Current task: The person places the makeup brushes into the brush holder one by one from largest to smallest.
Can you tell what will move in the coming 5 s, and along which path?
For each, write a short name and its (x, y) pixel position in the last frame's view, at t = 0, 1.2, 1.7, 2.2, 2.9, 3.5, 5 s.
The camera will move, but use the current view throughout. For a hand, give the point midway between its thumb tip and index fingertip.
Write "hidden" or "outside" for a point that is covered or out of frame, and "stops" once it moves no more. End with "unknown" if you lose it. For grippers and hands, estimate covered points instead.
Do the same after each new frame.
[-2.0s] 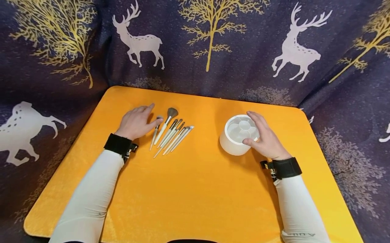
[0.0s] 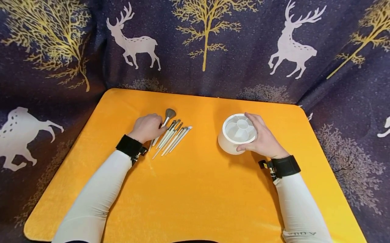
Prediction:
large fluffy powder brush with white handle: (163, 125) (163, 125) (162, 123) (161, 118) (161, 113) (162, 109) (174, 100)
left hand: (161, 128) (160, 127) (160, 125) (159, 120) (159, 114) (159, 110) (172, 102)

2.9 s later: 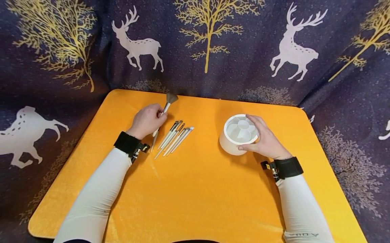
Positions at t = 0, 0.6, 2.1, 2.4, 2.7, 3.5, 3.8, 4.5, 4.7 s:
large fluffy powder brush with white handle: (164, 113) (164, 109) (176, 101) (181, 98) (183, 98) (195, 97) (201, 96) (216, 95) (221, 95)
left hand: (162, 114) (162, 110) (175, 102) (180, 101) (182, 101) (194, 102) (199, 101) (215, 100) (220, 100)

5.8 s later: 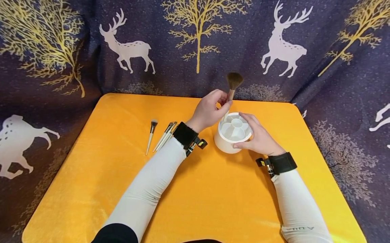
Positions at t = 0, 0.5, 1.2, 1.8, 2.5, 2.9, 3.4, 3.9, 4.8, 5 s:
large fluffy powder brush with white handle: (230, 97) (231, 107) (230, 118) stops
left hand: (231, 103) (232, 108) (225, 105) (216, 106) (194, 107) (180, 107) (164, 106) (152, 109) (140, 112) (140, 114)

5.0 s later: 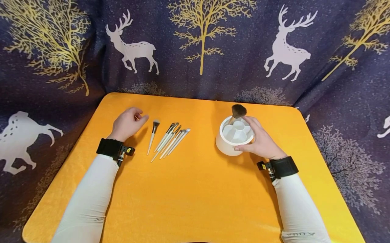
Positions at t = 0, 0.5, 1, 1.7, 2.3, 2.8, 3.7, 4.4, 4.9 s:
medium makeup brush with dark ferrule and white handle: (152, 137) (152, 137) (152, 137) (153, 137) (153, 137) (152, 136) (151, 137) (150, 133) (155, 126)
left hand: (143, 114) (145, 119) (149, 125) (153, 129) (154, 129) (153, 130) (152, 134) (151, 129) (156, 121)

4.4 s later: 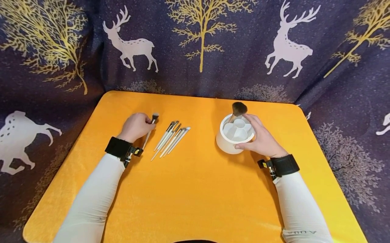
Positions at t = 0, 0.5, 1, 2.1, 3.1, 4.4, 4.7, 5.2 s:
medium makeup brush with dark ferrule and white handle: (149, 132) (154, 124) (163, 117) (179, 110) (197, 105) (210, 99) (214, 99) (218, 100)
left hand: (150, 127) (156, 119) (163, 111) (180, 105) (199, 101) (212, 97) (215, 97) (219, 99)

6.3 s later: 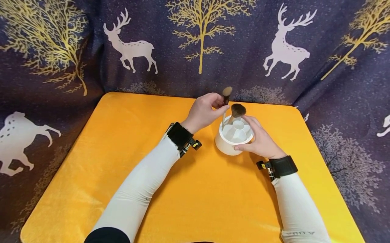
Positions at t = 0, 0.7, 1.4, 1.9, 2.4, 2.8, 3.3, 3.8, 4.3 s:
medium makeup brush with dark ferrule and white handle: (225, 109) (223, 125) stops
left hand: (226, 106) (228, 110) (224, 108) (215, 107) (205, 108) (196, 110) (188, 112) (179, 114) (169, 114)

